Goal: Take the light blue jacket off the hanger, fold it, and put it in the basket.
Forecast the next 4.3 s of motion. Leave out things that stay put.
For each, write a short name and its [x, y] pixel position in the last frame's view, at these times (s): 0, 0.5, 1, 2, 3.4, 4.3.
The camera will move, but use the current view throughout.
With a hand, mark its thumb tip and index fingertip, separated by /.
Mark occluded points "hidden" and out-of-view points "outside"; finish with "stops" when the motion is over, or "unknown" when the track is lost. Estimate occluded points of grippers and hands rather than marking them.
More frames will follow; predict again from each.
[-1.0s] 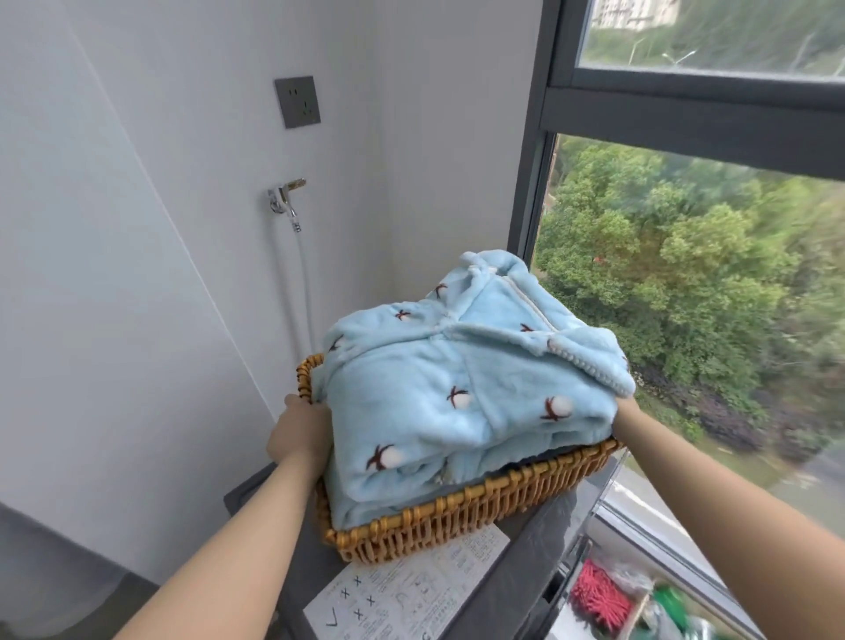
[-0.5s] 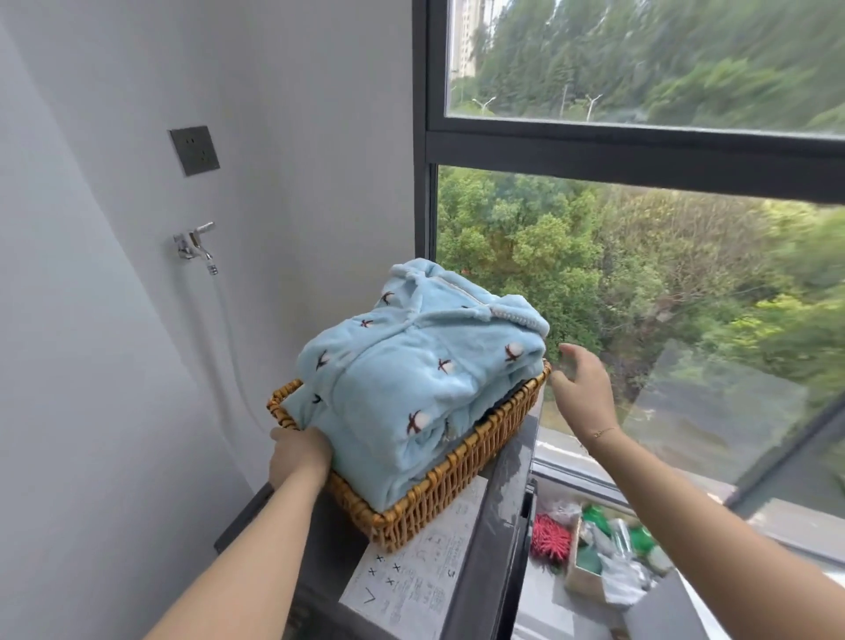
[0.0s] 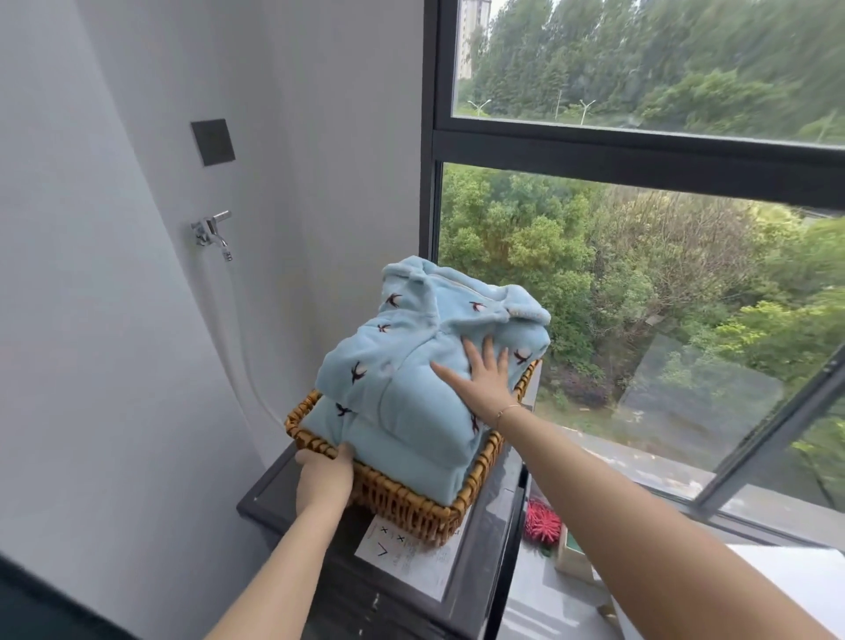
light blue fleece jacket: [429, 356] [434, 356] [419, 366] [414, 372] stops
left hand: [344, 446]/[318, 455] [342, 344]/[339, 360] [324, 342]/[320, 376] [364, 317]/[373, 345] [354, 293]/[348, 280] [435, 324]/[441, 316]
right hand: [432, 367]/[464, 337] [485, 363]/[498, 391] [454, 422]/[479, 428] [485, 274]/[481, 274] [434, 253]/[438, 267] [490, 339]/[490, 324]

